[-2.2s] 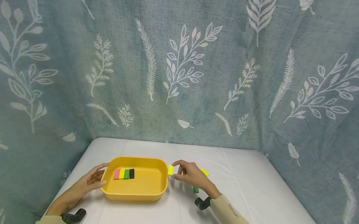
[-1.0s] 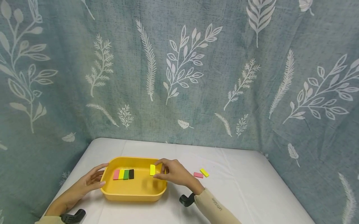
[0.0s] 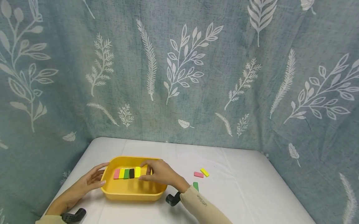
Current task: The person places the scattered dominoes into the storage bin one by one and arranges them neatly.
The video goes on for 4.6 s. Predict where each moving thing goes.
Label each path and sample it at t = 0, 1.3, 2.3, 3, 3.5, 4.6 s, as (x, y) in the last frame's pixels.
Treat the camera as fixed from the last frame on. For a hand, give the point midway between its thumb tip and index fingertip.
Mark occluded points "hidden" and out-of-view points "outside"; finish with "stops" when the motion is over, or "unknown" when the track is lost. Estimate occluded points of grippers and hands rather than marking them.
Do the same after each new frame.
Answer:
yellow domino: (137, 172) (121, 179) (116, 182) stops
right hand: (145, 171) (130, 178) (124, 181) (124, 181) (124, 181) (156, 165)

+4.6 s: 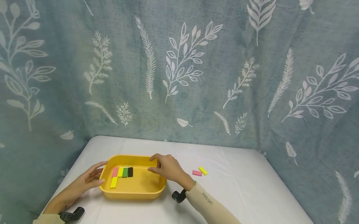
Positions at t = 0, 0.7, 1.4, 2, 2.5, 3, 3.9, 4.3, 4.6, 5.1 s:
yellow domino: (203, 170) (203, 170) (203, 170) (203, 171) (202, 171) (202, 171) (203, 170) (203, 170) (200, 168) (192, 165)
right hand: (155, 164) (194, 163) (208, 165) (210, 170) (208, 171) (205, 169) (207, 170) (207, 169) (204, 167) (196, 165)

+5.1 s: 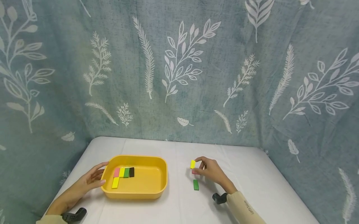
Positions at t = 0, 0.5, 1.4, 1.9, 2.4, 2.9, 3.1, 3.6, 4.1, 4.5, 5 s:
yellow domino: (193, 164) (186, 164) (177, 164) (170, 165) (162, 165) (156, 167) (153, 168) (145, 169) (138, 173) (135, 175) (131, 178)
right hand: (197, 164) (191, 164) (182, 164) (175, 164) (168, 165) (162, 167) (159, 167) (152, 169) (146, 172) (142, 173) (138, 176)

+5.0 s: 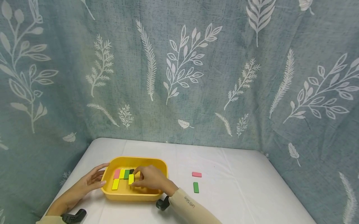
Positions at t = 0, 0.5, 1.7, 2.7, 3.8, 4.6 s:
yellow domino: (131, 179) (128, 181) (120, 183) stops
right hand: (138, 177) (135, 180) (128, 181) (146, 170) (190, 173) (199, 183)

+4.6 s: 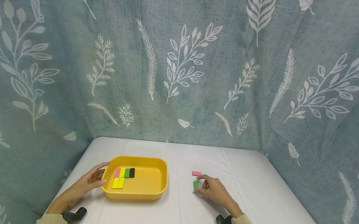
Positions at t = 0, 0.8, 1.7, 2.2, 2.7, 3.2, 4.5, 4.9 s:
green domino: (196, 186) (196, 187) (196, 184) (194, 181) (189, 176) (183, 171) (167, 168) (160, 167)
right hand: (199, 182) (201, 185) (201, 182) (199, 179) (194, 175) (188, 171) (172, 167) (166, 166)

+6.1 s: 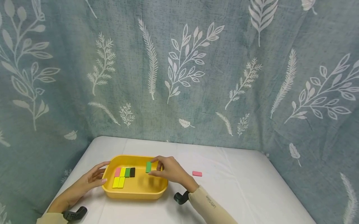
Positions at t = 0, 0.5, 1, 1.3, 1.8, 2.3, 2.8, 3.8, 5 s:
green domino: (149, 167) (142, 170) (135, 174) (131, 176) (127, 179) (126, 182) stops
right hand: (155, 167) (149, 169) (142, 172) (139, 174) (135, 177) (133, 180) (134, 180) (148, 168) (193, 165)

